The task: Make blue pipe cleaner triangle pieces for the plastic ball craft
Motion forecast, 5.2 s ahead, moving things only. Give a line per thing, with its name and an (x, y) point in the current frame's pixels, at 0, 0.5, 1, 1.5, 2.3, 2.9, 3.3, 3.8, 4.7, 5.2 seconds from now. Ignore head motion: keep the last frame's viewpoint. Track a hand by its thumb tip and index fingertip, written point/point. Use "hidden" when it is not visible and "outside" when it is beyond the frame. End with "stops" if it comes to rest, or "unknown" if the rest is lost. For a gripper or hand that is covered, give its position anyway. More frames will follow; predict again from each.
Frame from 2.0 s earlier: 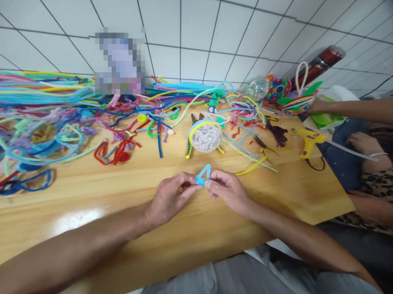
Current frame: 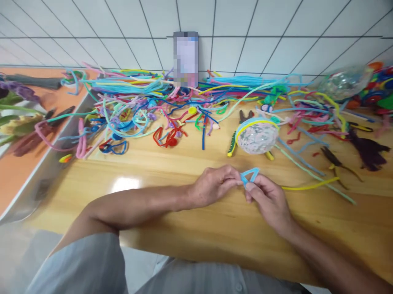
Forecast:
light blue pipe cleaner triangle: (249, 176) (249, 178) (245, 178) (244, 177) (246, 176) (243, 175) (244, 187) (254, 202) (257, 206) (258, 207)
left hand: (241, 183)/(239, 183) (240, 185)/(240, 179) (244, 189)/(239, 181) (244, 189)/(236, 181) (248, 183)/(240, 182) (246, 180)/(238, 179) (246, 183)/(240, 186) (255, 206)/(242, 202) (254, 215)/(241, 209) (258, 216)/(242, 208)
right hand: (244, 182)/(249, 195) (251, 181)/(253, 194) (251, 181)/(251, 195) (247, 183)/(249, 197) (248, 183)/(244, 192) (256, 192)/(267, 209) (239, 234)/(239, 226) (347, 104)/(350, 124) (277, 84)/(275, 84) (278, 83)/(276, 86)

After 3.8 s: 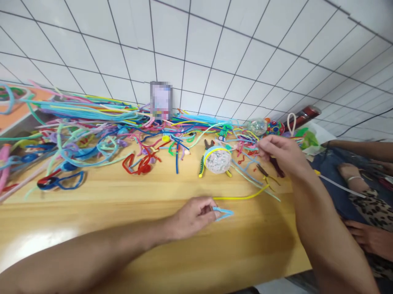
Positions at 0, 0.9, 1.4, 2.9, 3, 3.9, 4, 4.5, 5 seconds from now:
light blue pipe cleaner triangle: (222, 214) (226, 217) (227, 218) (231, 221) (230, 220) (220, 205) stops
long light blue pipe cleaner: hidden hidden hidden hidden hidden hidden hidden (145, 109) (202, 100)
left hand: (224, 215)/(214, 217) (224, 226)/(214, 224) (227, 226)/(214, 223) (228, 232)/(223, 224) (228, 232)/(223, 224) (145, 121)/(143, 101) (130, 117)/(123, 97) (122, 121)/(121, 114) (101, 93)/(100, 87)
right hand: (256, 141)/(261, 151) (226, 123)/(225, 123) (226, 123)/(225, 124) (138, 117)/(142, 118) (137, 116)/(141, 118) unknown

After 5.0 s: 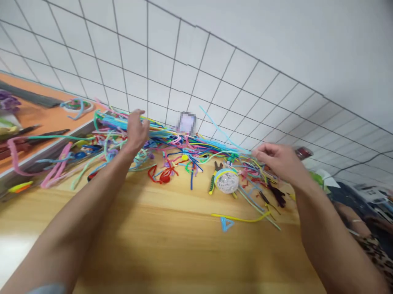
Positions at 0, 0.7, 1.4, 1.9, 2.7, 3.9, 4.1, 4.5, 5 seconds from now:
long light blue pipe cleaner: (225, 134) (262, 215) (244, 217) (235, 214) (235, 214) (235, 212) (234, 213) (234, 214) (230, 212)
left hand: (150, 116)/(149, 111) (253, 217)/(249, 223) (242, 221)/(239, 229) (234, 219)/(232, 228) (233, 217)/(231, 225) (235, 216)/(230, 225) (232, 216)/(226, 228) (230, 216)/(222, 229) (230, 214)/(214, 222)
right hand: (253, 152)/(255, 159) (282, 222)/(262, 213) (255, 211)/(250, 207) (243, 210)/(240, 209) (243, 210)/(235, 208) (242, 207)/(239, 205) (241, 208)/(239, 205) (246, 205)/(243, 204) (239, 209)/(236, 207)

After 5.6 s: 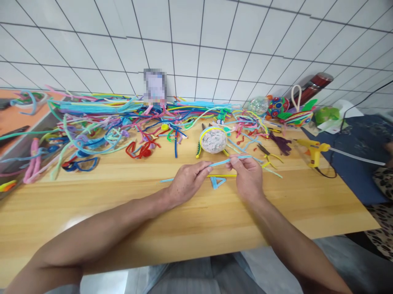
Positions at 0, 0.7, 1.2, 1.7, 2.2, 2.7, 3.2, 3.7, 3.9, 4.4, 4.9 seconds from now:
long light blue pipe cleaner: (213, 165) (218, 171) (219, 171) (219, 169) (220, 172) (221, 168) (222, 168) (223, 168) (225, 165) (238, 159) (239, 156)
left hand: (210, 169)/(215, 168) (214, 176)/(221, 179) (214, 178)/(224, 176) (213, 175)/(220, 173) (214, 176)/(222, 175) (211, 172)/(218, 171) (212, 175)/(220, 174) (213, 175)/(219, 177) (216, 176)/(214, 184) (224, 170)/(228, 179) (229, 175)/(225, 185)
right hand: (230, 157)/(229, 157) (224, 164)/(219, 164) (226, 161)/(225, 164) (238, 156)/(228, 161) (230, 159)/(222, 169) (236, 157)/(226, 163) (224, 162)/(218, 164) (225, 162)/(220, 165) (222, 165)/(220, 163) (233, 161)/(229, 158) (241, 151)/(234, 156)

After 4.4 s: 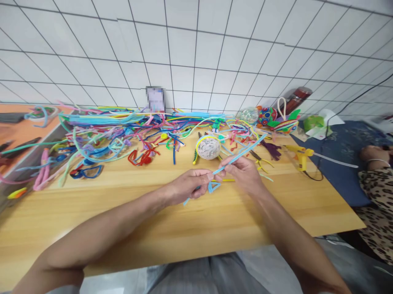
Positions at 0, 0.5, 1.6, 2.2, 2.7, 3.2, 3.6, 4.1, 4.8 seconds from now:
long light blue pipe cleaner: (227, 164) (229, 162) (244, 158) (240, 153) (244, 164) (262, 190) (250, 190) (235, 186) (260, 192)
left hand: (215, 174)/(220, 183) (220, 179)/(217, 188) (211, 182)/(215, 189) (210, 179)/(208, 188) (215, 180)/(205, 194) (205, 191)/(207, 189) (205, 191)/(206, 182) (230, 194)/(225, 195) (169, 163)/(163, 171)
right hand: (223, 166)/(221, 164) (229, 157)/(225, 162) (228, 162)/(223, 163) (229, 157)/(224, 165) (224, 176)/(225, 181) (224, 184)/(221, 186) (215, 187)/(215, 186) (209, 201)/(203, 201) (228, 200)/(228, 205)

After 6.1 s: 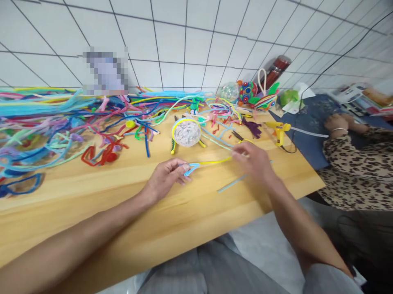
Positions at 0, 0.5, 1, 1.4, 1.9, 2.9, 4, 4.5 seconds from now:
light blue pipe cleaner triangle: (191, 169) (183, 165) (181, 161) (180, 159) (179, 158) (179, 158) (180, 158) (186, 159)
yellow hot glue gun: (279, 130) (279, 129) (258, 133) (210, 169) (205, 173) (206, 172) (240, 155) (284, 130)
left hand: (192, 167)/(190, 169) (189, 166)/(187, 168) (185, 161)/(185, 164) (185, 159)/(184, 163) (185, 160)/(186, 164) stops
right hand: (234, 152)/(235, 152) (270, 134)/(279, 135) (244, 139)/(247, 136) (214, 170)/(206, 162) (212, 172)/(204, 166) (212, 172)/(205, 167) (229, 158)/(229, 157) (275, 129)/(277, 133)

